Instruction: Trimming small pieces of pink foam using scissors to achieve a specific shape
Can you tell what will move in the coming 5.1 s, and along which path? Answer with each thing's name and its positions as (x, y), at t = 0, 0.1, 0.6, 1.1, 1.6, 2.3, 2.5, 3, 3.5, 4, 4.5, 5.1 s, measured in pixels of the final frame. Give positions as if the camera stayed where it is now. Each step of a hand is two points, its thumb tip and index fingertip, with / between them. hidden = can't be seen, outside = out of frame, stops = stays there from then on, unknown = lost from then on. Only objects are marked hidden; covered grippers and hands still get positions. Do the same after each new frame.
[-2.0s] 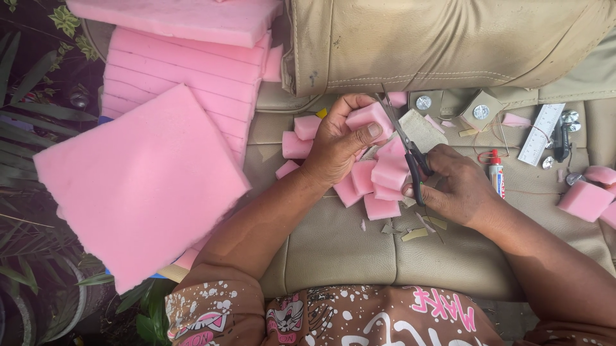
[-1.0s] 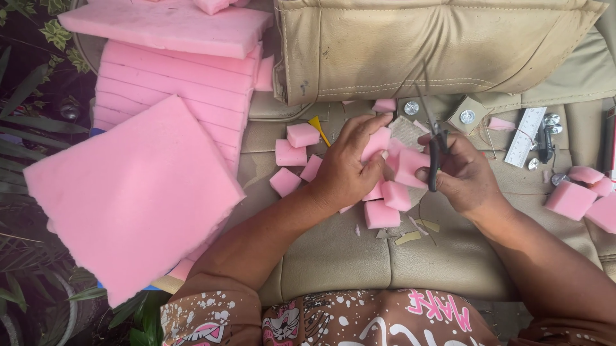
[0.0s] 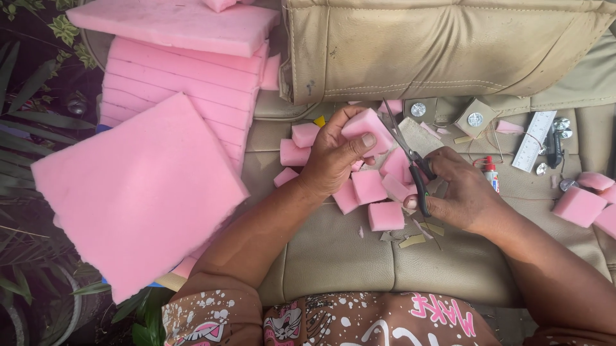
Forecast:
black-handled scissors: (411, 157) (407, 159) (407, 162) (406, 161) (408, 161) (411, 158) (402, 162) (400, 163) (419, 155) (404, 162) (422, 152) (427, 153)
small pink foam block: (368, 132) (368, 131) (371, 139) (373, 142) (373, 145) (366, 137) (365, 141) (365, 145) (368, 145) (364, 139) (370, 146) (403, 167)
left hand: (372, 137)/(368, 115) (372, 137)/(370, 115) (378, 147)/(377, 124) (377, 149)/(376, 127) (378, 154)/(380, 133) (369, 150)/(372, 125) (370, 154)/(371, 130) (373, 155)/(375, 130) (374, 155)/(379, 131) (367, 152)/(368, 130) (386, 161)/(388, 132) (393, 172)/(392, 145)
right hand: (406, 200)/(424, 183) (405, 204)/(423, 185) (402, 207)/(421, 190) (396, 196)/(416, 195) (402, 194)/(421, 196) (400, 199)/(420, 188) (397, 205)/(421, 188) (395, 203)/(421, 193) (404, 189)/(420, 189) (408, 195)/(429, 191) (404, 187)/(415, 181) (415, 180)/(424, 164)

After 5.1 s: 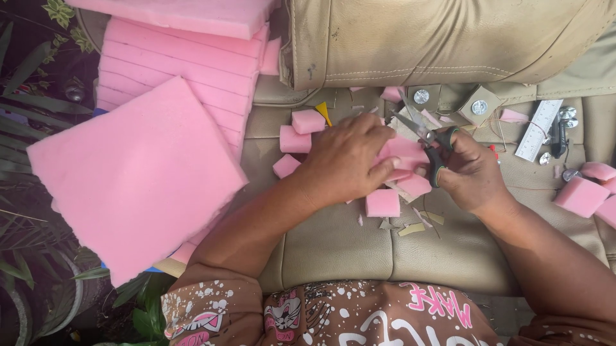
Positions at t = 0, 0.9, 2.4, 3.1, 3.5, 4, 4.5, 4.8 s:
black-handled scissors: (429, 140) (428, 137) (426, 138) (410, 148) (407, 148) (417, 142) stops
small pink foam block: (404, 152) (425, 131) stops
small pink foam block: (295, 140) (366, 103) (367, 110) (366, 116) (370, 123) (375, 123) (388, 140) (386, 138)
left hand: (393, 159)/(394, 131) (367, 115)/(362, 80) (374, 127)/(369, 95) (373, 132)/(368, 98) (379, 138)/(375, 109) (380, 138)/(375, 110) (387, 136)/(373, 123) (389, 134)/(378, 122)
right hand: (416, 168)/(426, 152) (416, 182)/(428, 166) (415, 180)/(433, 172) (411, 188)/(426, 180) (408, 188)/(427, 182) (411, 186)/(414, 174) (410, 180)/(415, 168) (406, 180)/(414, 168)

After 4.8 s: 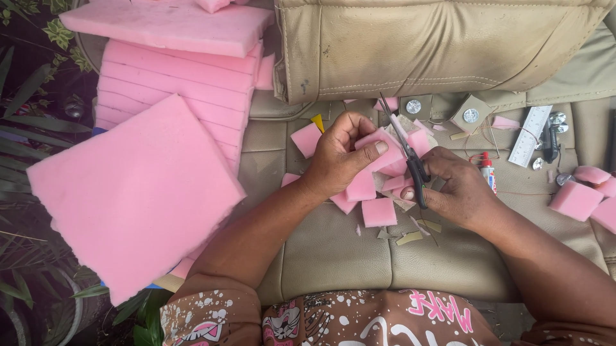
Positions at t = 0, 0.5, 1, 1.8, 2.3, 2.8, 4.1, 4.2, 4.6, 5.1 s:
black-handled scissors: (409, 152) (407, 154) (409, 154) (404, 154) (402, 151) (403, 152) (397, 160) (395, 160) (395, 161) (413, 150)
small pink foam block: (379, 150) (370, 135) (361, 119) (358, 121) (362, 127) (366, 132) (356, 135) (359, 139) (362, 142) (363, 133)
left hand: (383, 145)/(371, 133) (370, 136)/(366, 116) (366, 129)/(356, 102) (368, 132)/(357, 105) (375, 141)/(363, 108) (379, 144)/(369, 112) (369, 147)/(361, 121) (373, 150)/(366, 125) (376, 151)/(368, 128) (367, 139)/(366, 113)
right hand: (401, 189)/(409, 177) (400, 190)/(414, 177) (399, 191)/(418, 177) (411, 196)/(426, 180) (412, 194)/(426, 181) (410, 194)/(425, 183) (402, 203)/(420, 185) (395, 202)/(418, 188) (391, 199)/(417, 192) (404, 193)/(418, 182)

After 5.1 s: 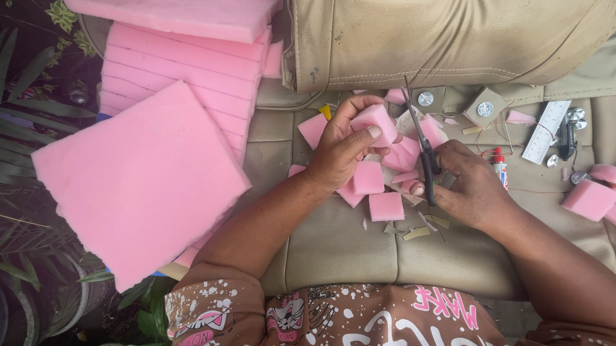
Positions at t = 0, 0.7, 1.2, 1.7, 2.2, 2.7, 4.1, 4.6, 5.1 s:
black-handled scissors: (424, 144) (408, 153) (411, 151) (414, 152) (408, 154) (438, 140) (408, 153) stops
small pink foam block: (374, 125) (370, 126) (378, 133) (380, 135) (369, 123) (374, 121) (362, 122) (366, 124) (371, 130)
left hand: (378, 131)/(378, 104) (380, 133)/(377, 110) (386, 140)/(381, 116) (387, 141)/(385, 117) (382, 138)/(375, 107) (375, 123)/(362, 103) (375, 124)/(366, 100) (376, 131)/(367, 105) (381, 136)/(371, 112)
right hand: (414, 188)/(428, 177) (409, 190)/(440, 182) (408, 190)/(432, 181) (398, 186)/(427, 186) (404, 194)/(430, 179) (419, 180)/(431, 173) (406, 193)/(431, 186) (402, 196)/(427, 183) (397, 196)/(425, 186)

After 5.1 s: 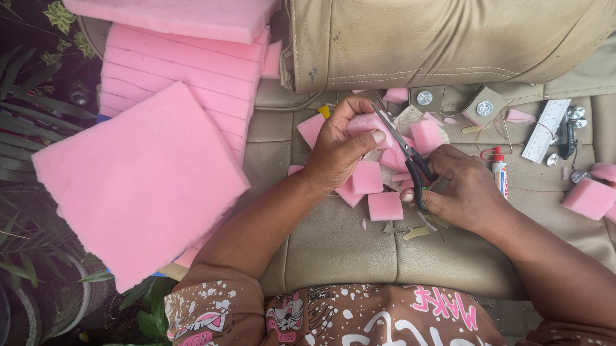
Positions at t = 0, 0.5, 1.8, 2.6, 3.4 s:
left hand: (380, 135)/(371, 112) (376, 129)/(366, 104) (376, 130)/(365, 102) (381, 134)/(370, 111) (367, 116)/(356, 85)
right hand: (397, 196)/(425, 185) (411, 192)/(431, 180) (411, 195)/(429, 179) (406, 192)/(436, 180) (417, 198)/(425, 194)

